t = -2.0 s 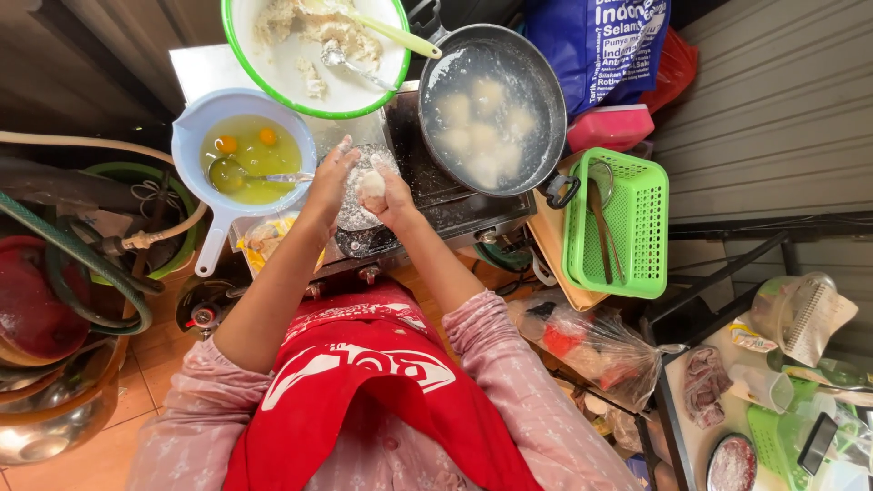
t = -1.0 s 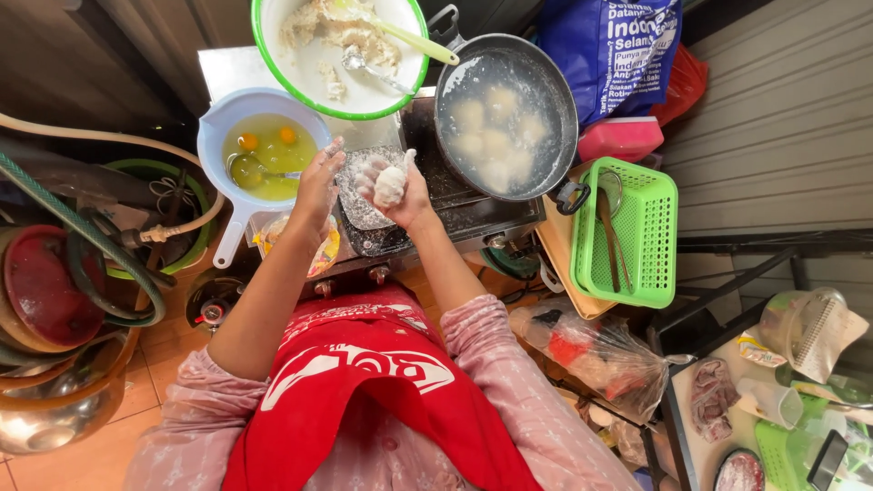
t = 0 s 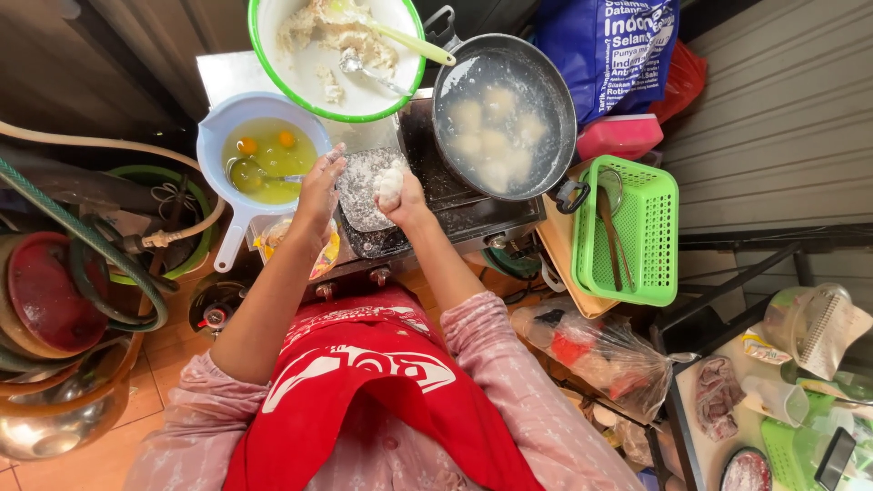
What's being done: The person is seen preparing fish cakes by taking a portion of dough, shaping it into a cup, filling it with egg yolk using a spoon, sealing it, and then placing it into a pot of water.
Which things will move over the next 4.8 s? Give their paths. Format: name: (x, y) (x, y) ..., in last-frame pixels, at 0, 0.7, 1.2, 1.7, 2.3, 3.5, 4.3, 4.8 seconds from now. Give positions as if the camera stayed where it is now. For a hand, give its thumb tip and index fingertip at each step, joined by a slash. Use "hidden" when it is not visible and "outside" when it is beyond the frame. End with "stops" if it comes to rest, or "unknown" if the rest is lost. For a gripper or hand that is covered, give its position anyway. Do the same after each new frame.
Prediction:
white dough portion: (389, 187) (376, 176) (248, 178) (228, 178) (271, 181) (358, 175) (364, 156) (355, 171)
left hand: (341, 158)/(340, 144) (336, 154)/(336, 143) (212, 147)/(231, 142) (204, 155)/(217, 145) (252, 150)/(266, 139) (353, 148)/(356, 160) (341, 136)/(365, 140) (352, 140)/(366, 145)
right hand: (404, 167)/(386, 176) (384, 139)/(362, 160) (312, 244)/(305, 237) (293, 259)/(299, 255) (304, 256)/(299, 248) (357, 182)/(365, 170) (378, 156)/(364, 150) (364, 166)/(353, 157)

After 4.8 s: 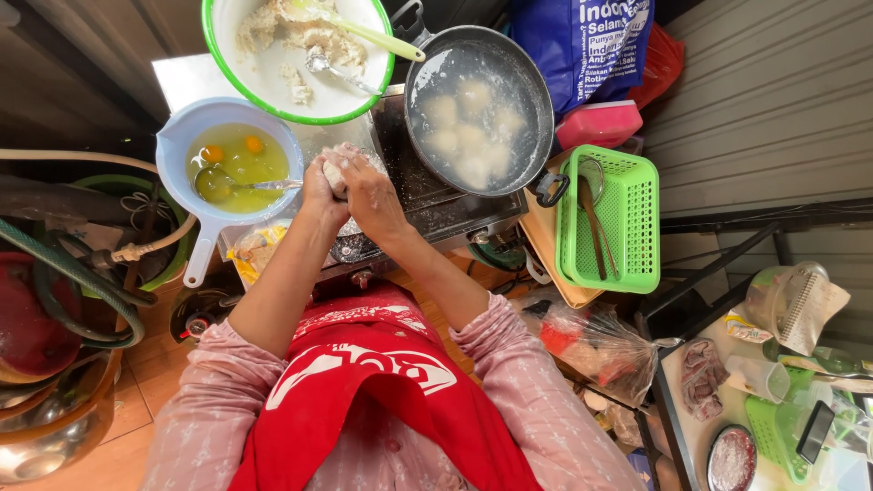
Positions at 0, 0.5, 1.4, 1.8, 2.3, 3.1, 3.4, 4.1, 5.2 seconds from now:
white dough portion: (334, 177) (346, 160) (344, 166) (335, 182) (329, 192) (218, 178) (211, 185) (229, 183) (345, 154)
left hand: (330, 144)/(345, 148) (320, 138)/(335, 139) (321, 140)/(349, 137) (328, 153)/(346, 154) (332, 152)/(332, 170) (194, 153)/(213, 142) (184, 160)/(204, 149) (205, 157)/(224, 146) (311, 124)/(340, 127)
right hand: (342, 173)/(330, 164) (359, 163)/(343, 134) (353, 174)/(334, 144) (343, 184)/(333, 170) (338, 189)/(329, 181) (294, 241)/(288, 236) (282, 269)/(284, 269) (269, 268)/(274, 266) (353, 155)/(338, 130)

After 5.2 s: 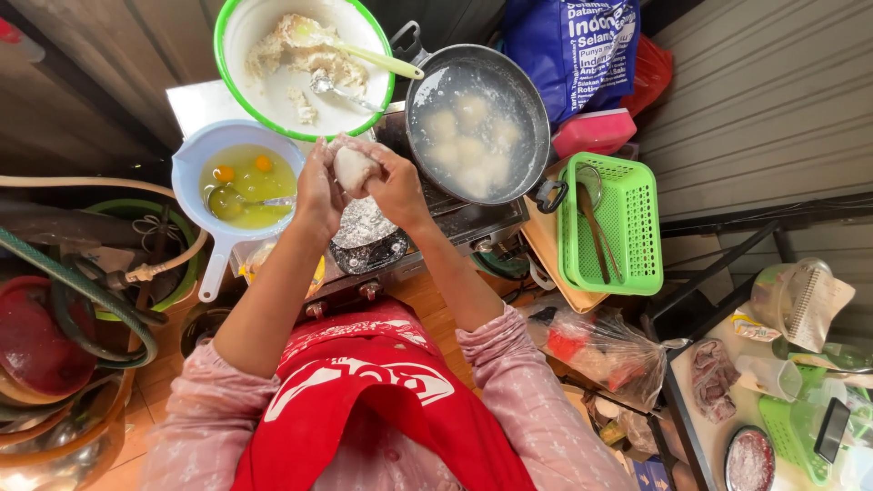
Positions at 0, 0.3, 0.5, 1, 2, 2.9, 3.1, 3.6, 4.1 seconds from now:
white dough portion: (353, 168) (337, 177) (336, 180) (332, 183) (333, 192) (340, 193) (339, 196) (336, 196) (342, 190)
left hand: (320, 141)/(347, 143) (328, 147)/(350, 135) (332, 142)/(348, 143) (325, 154)/(342, 151) (327, 165)/(343, 167) (331, 159)/(350, 157) (333, 172)/(348, 169) (334, 174)/(345, 174) (337, 158)/(345, 169)
right hand: (361, 168)/(347, 145) (346, 175)/(335, 158) (343, 176)/(334, 157) (344, 183)/(337, 184) (346, 193)/(340, 194) (342, 191)/(340, 183) (345, 186)/(341, 189) (346, 190)/(339, 191) (344, 183)/(331, 167)

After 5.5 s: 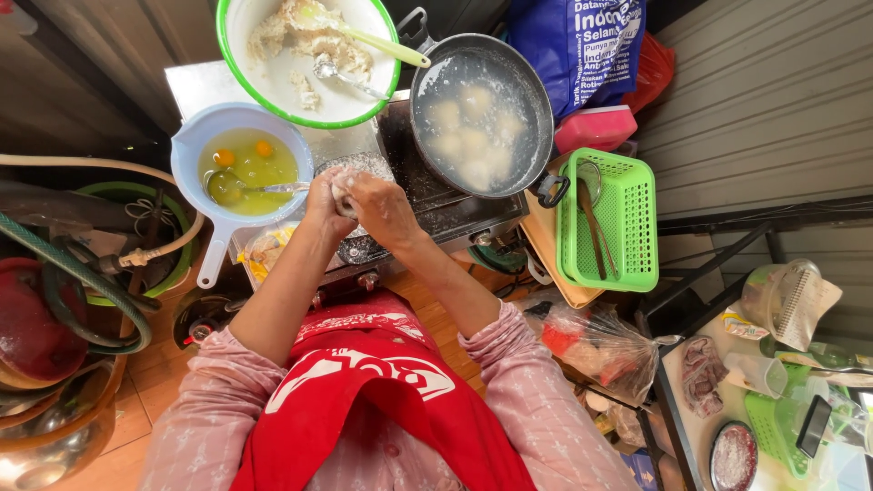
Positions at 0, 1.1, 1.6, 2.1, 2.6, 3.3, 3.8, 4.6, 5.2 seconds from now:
white dough portion: (342, 199) (350, 195) (345, 195) (343, 200) (352, 184) (350, 195) (343, 200) (366, 172) (348, 200)
left hand: (344, 169)/(343, 179) (341, 167)/(357, 169) (343, 169)/(348, 180) (339, 171)/(346, 180) (337, 156)/(356, 164) (339, 165)/(358, 167) (339, 170)/(346, 180) (333, 143)/(359, 153) (341, 172)/(352, 180)
right hand: (347, 193)/(348, 194) (362, 189)/(353, 183) (358, 195)/(355, 194) (352, 192)/(353, 195) (356, 181)/(339, 150) (353, 189)/(351, 189) (357, 195)/(353, 193) (372, 189)/(354, 150) (358, 198)/(355, 196)

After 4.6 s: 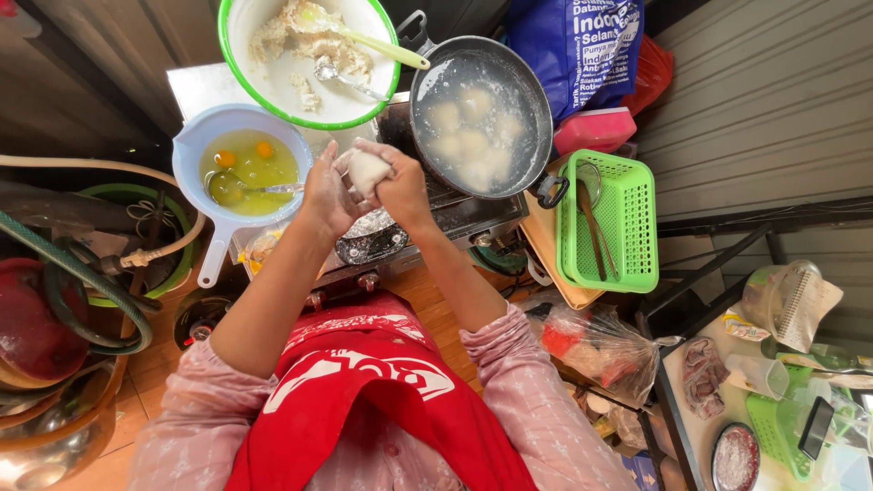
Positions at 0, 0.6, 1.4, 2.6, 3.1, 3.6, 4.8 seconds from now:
white dough portion: (366, 172) (348, 199) (346, 207) (351, 202) (344, 211) (349, 217) (339, 220)
left hand: (333, 143)/(359, 153) (342, 172)/(353, 180) (354, 184)/(351, 192) (348, 179)/(357, 184) (352, 184)/(351, 192) (354, 185)/(365, 188) (344, 189)/(343, 193)
right hand: (372, 188)/(355, 149) (358, 197)/(355, 195) (353, 202)/(355, 201) (360, 197)/(359, 197) (350, 207)/(354, 205) (350, 214)/(329, 186) (346, 201)/(346, 207)

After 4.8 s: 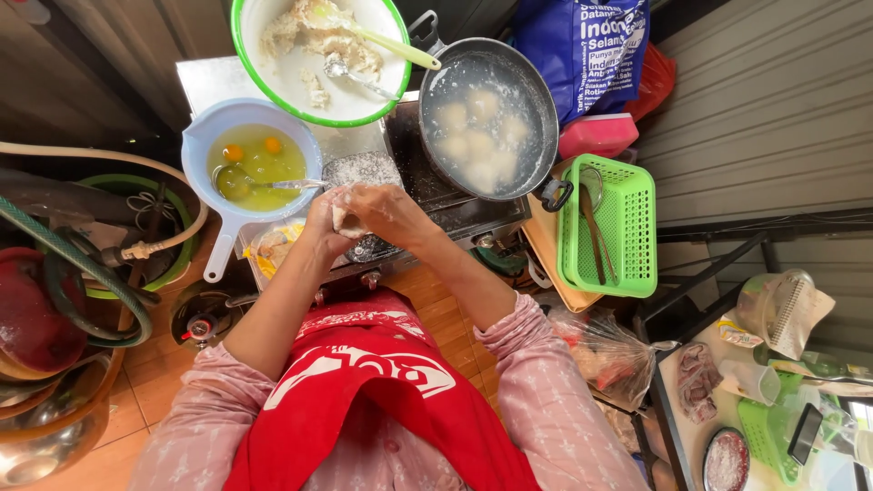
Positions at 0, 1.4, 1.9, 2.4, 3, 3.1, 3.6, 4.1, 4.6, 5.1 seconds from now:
white dough portion: (345, 220) (192, 200) (181, 200) (174, 195) (166, 197) (167, 197) (168, 196) (171, 197) (181, 196) (187, 194)
small metal ladle: (258, 184) (253, 179) (247, 176) (248, 146) (234, 159) (235, 161) (236, 178) (240, 174) (262, 168) (268, 160)
left hand: (351, 189)/(349, 193) (170, 182)/(176, 170) (158, 183)/(163, 167) (150, 181)/(157, 165) (142, 183)/(145, 165) (142, 184)/(145, 166) (145, 182)/(148, 166) (147, 182)/(152, 167) (158, 185)/(164, 167) (165, 182)/(171, 166)
right hand: (354, 201)/(353, 207) (278, 167)/(279, 158) (264, 175)/(262, 169) (272, 183)/(260, 170) (258, 175)/(251, 166) (262, 171)/(254, 160) (274, 173)/(268, 159) (285, 164)/(277, 153) (303, 152)/(295, 141) (309, 137)/(301, 129)

